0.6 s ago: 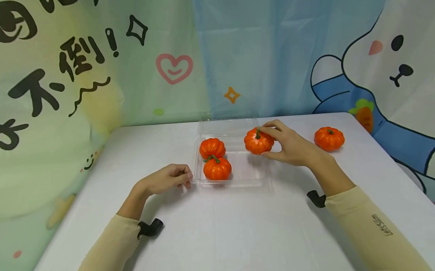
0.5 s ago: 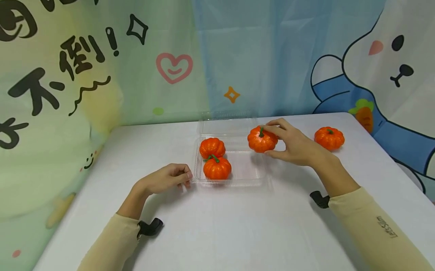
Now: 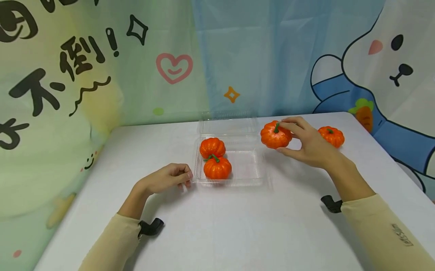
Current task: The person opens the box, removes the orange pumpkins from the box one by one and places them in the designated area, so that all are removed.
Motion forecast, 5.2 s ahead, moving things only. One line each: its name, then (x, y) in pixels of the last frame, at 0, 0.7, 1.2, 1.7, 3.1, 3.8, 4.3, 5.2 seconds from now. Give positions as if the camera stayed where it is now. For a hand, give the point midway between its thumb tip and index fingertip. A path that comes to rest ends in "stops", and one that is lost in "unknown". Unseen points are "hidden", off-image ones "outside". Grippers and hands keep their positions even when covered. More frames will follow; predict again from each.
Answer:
orange toy pumpkin: (276, 135) (303, 139) (320, 145) (332, 151) (342, 158) stops
right hand: (282, 139) (310, 143) (327, 147) (337, 154) (345, 153) (331, 140) (310, 139) (276, 139)

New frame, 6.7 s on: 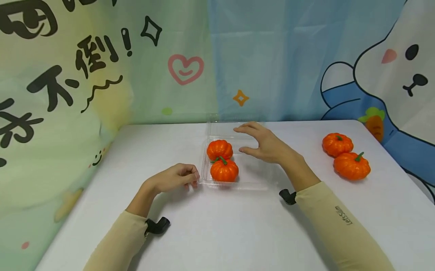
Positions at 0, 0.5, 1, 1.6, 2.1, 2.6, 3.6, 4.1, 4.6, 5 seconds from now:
orange toy pumpkin: (220, 151) (220, 151) (220, 151) (219, 151) (221, 150) (223, 145) (248, 143) (266, 143) (286, 147) (294, 150)
right hand: (242, 141) (231, 145) (228, 149) (227, 151) (228, 151) (229, 147) (258, 146) (276, 146) (294, 151) (302, 154)

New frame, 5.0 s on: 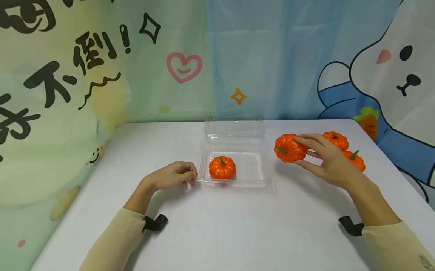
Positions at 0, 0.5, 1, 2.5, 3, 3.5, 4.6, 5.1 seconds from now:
orange toy pumpkin: (291, 148) (308, 153) (324, 158) (356, 178) (362, 187) (367, 188) stops
right hand: (299, 152) (316, 158) (332, 162) (365, 179) (370, 186) (376, 186) (380, 181) (366, 167)

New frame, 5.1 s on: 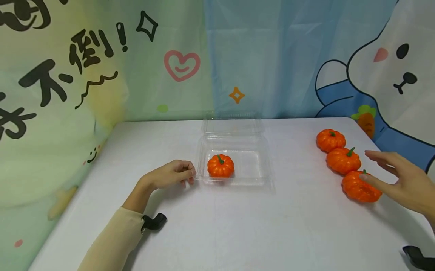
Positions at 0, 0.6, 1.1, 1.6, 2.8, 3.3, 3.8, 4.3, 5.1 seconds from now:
right hand: (363, 164) (340, 155) (316, 152) (298, 152) (260, 151) (247, 151) (237, 155) (231, 160) (226, 166)

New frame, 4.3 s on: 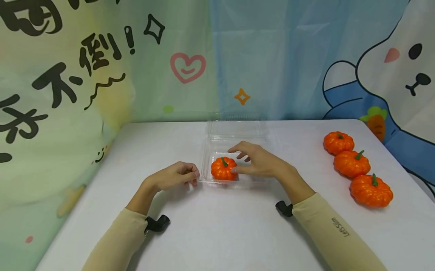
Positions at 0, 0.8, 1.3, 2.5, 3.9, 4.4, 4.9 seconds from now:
orange toy pumpkin: (224, 169) (222, 169) (226, 167) (266, 141) (307, 140) (306, 145) (307, 145)
right hand: (235, 161) (230, 167) (233, 166) (273, 143) (311, 139) (311, 143) (313, 143)

